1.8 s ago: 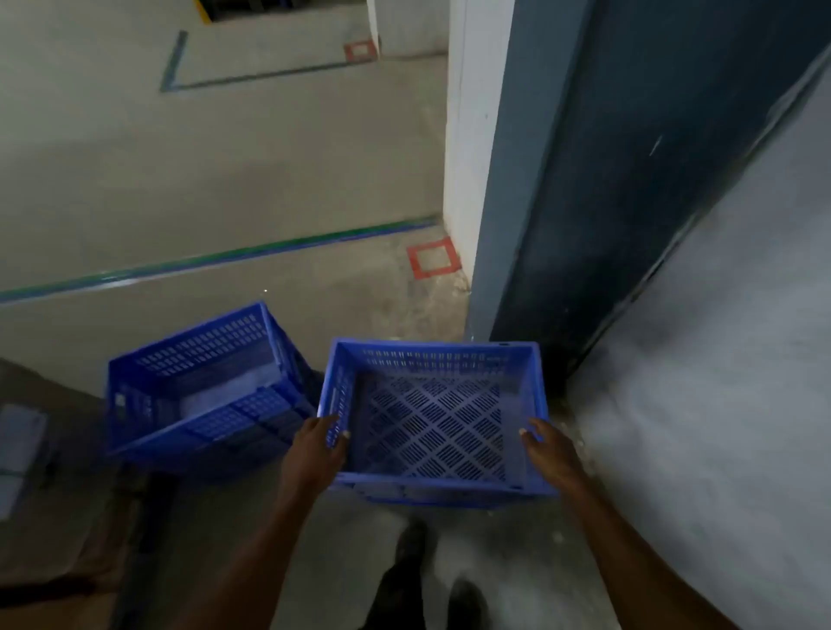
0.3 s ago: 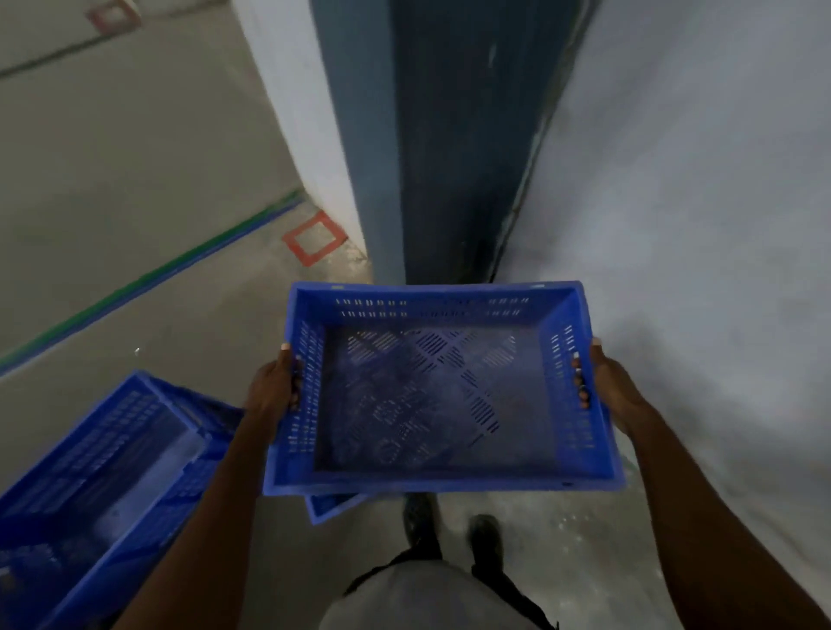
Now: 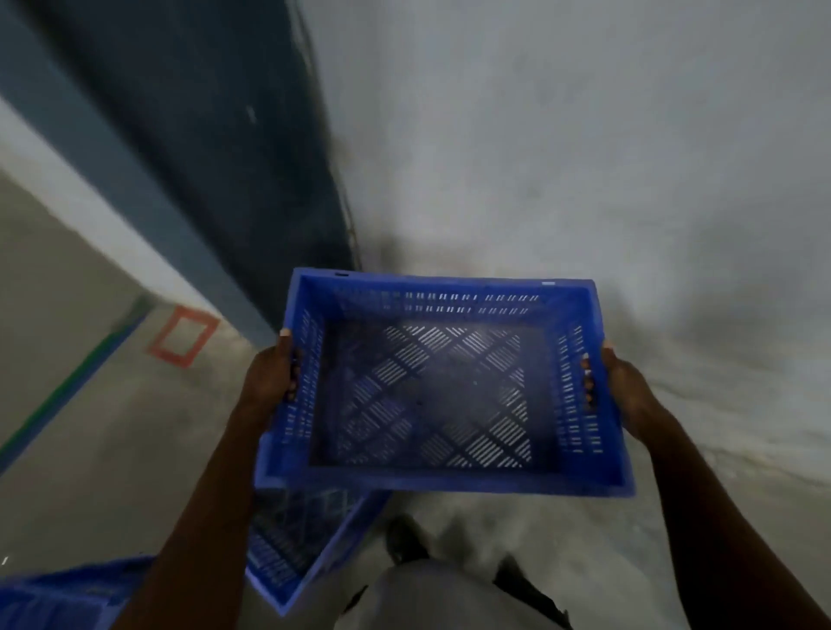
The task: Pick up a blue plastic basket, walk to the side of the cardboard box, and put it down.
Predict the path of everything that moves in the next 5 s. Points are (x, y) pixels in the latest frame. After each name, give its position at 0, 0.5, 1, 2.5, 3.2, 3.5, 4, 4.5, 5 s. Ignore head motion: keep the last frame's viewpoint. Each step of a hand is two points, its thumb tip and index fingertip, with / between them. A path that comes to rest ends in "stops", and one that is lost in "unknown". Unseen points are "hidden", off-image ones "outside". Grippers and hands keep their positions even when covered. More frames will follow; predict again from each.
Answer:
blue basket with lattice bottom: (441, 386) outside outside hidden hidden outside outside outside outside
left hand: (288, 330)/(302, 362) (747, 376)/(720, 410) outside unknown
right hand: (600, 342)/(584, 371) outside outside unknown

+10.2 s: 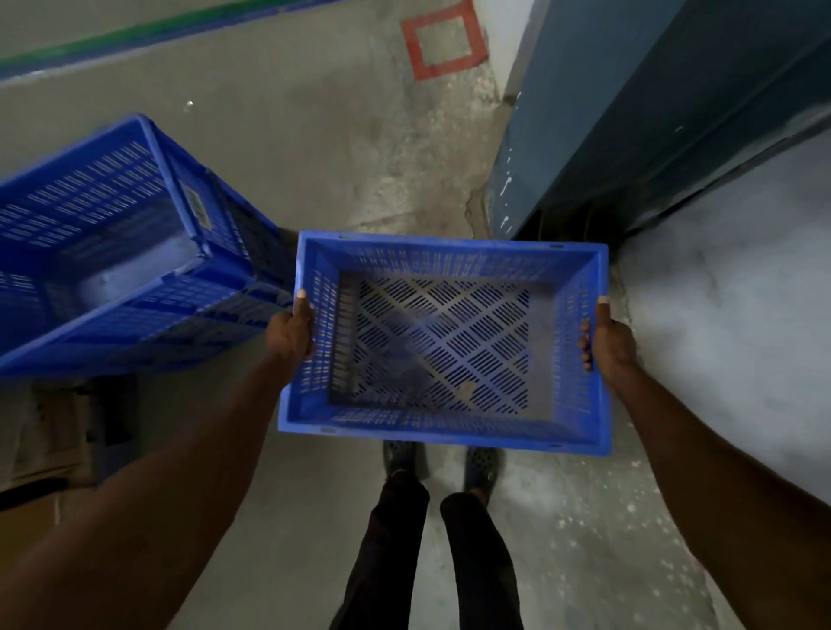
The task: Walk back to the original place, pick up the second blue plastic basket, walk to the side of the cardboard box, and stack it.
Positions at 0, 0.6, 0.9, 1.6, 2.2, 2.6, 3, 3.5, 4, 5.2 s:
blue lattice-bottom basket with a spot: (448, 343) (526, 428) (623, 480) outside hidden hidden hidden hidden hidden outside
left hand: (304, 293)/(313, 326) (72, 273)/(150, 358) outside/(91, 308) unknown
right hand: (603, 298)/(583, 332) outside outside unknown

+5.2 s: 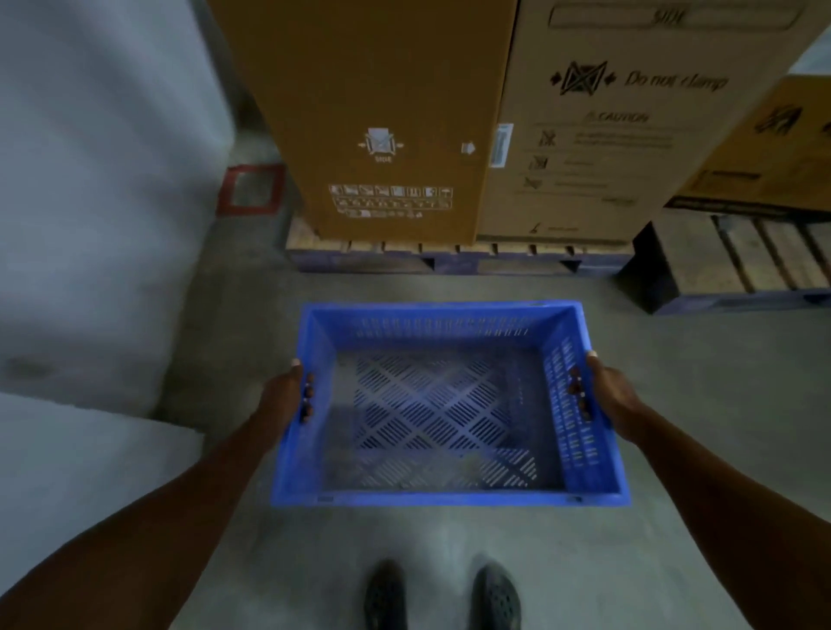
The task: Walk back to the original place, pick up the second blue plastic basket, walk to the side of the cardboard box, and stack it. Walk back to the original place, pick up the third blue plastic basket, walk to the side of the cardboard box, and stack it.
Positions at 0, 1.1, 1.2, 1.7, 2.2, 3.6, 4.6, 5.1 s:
blue lattice-bottom basket with a spot: (447, 405) (444, 385) (444, 385) (441, 376) (441, 376) hidden hidden hidden
left hand: (295, 361)/(312, 383) (331, 355)/(343, 370) (334, 352)/(342, 370) (346, 371)/(348, 387) (172, 515)/(126, 395) unknown
right hand: (590, 351)/(572, 379) (546, 344)/(535, 365) (547, 344)/(534, 366) (556, 361)/(570, 360) (445, 465)/(466, 330) unknown

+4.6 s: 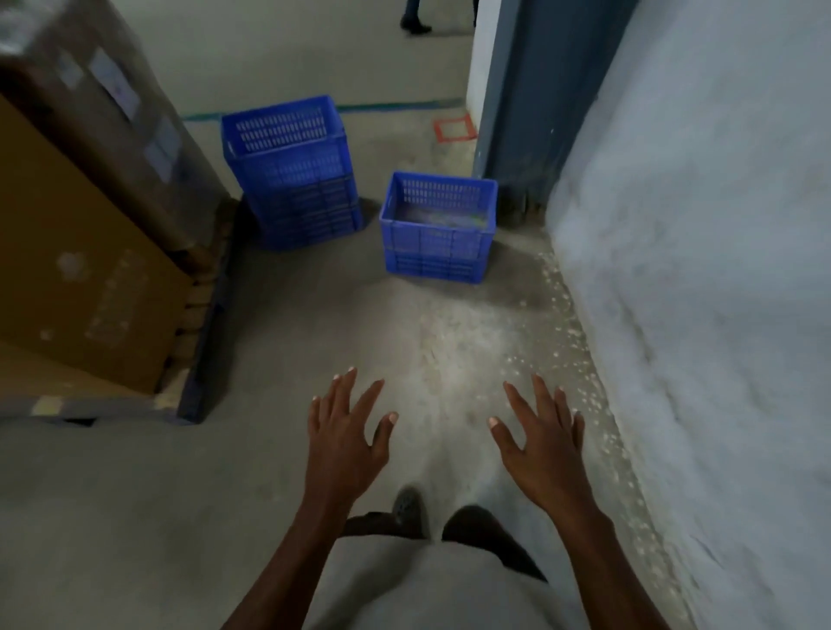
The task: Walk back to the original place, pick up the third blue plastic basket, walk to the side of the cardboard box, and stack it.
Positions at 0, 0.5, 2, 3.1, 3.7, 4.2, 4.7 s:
blue solid-bottom basket with green marks: (439, 214) (439, 214) (442, 211) (459, 69) (476, 44) (525, 107) (565, 293)
left hand: (391, 413)/(379, 380) (426, 202)/(412, 189) (391, 188)/(389, 201) (383, 28)/(389, 48) outside/(418, 2) (527, 5)/(515, 28) (670, 172)/(635, 192)
right hand: (497, 417)/(510, 380) (492, 207)/(505, 196) (492, 200)/(495, 214) (542, 46)/(535, 63) (578, 40)/(560, 61) (603, 156)/(574, 177) (556, 428)/(528, 413)

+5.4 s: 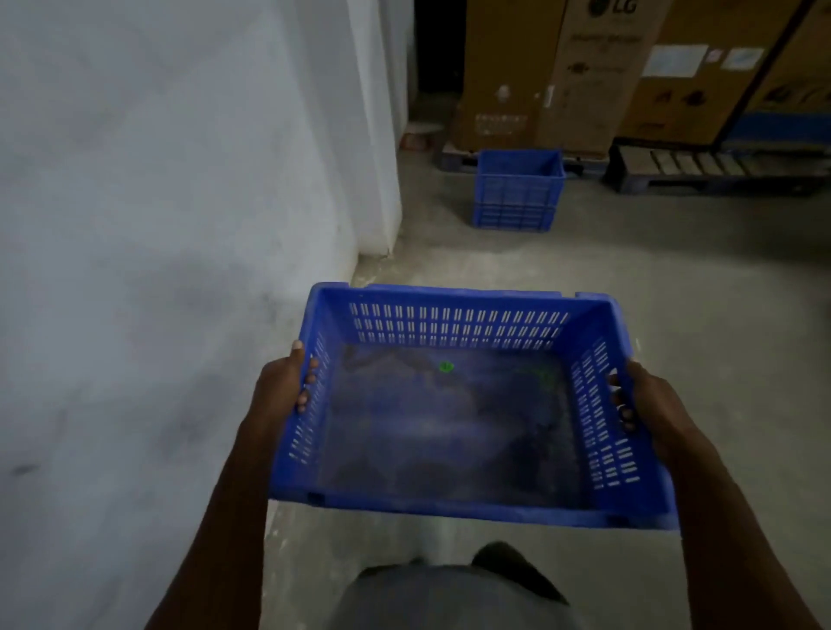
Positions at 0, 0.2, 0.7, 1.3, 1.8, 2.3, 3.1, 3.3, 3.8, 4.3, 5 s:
blue solid-bottom basket with green marks: (467, 408) (490, 318) (536, 171) (532, 90) (544, 73) (532, 105) (527, 130) (528, 131) (528, 131) (528, 131) (537, 56)
left hand: (297, 337)/(317, 370) (357, 250)/(370, 279) (433, 142)/(443, 162) (458, 72)/(464, 85) (484, 62)/(488, 72) (482, 100)/(487, 102) (481, 128)/(485, 131) (482, 128)/(486, 131) (482, 126)/(484, 133) (486, 127)/(483, 135) (509, 63)/(499, 54)
right hand: (629, 357)/(608, 386) (646, 297)/(623, 325) (644, 147)/(628, 171) (613, 75)/(602, 91) (604, 64)/(598, 76) (578, 100)/(573, 109) (569, 123)/(564, 132) (570, 124)/(565, 133) (570, 124)/(566, 133) (568, 121)/(567, 137) (542, 55)/(545, 50)

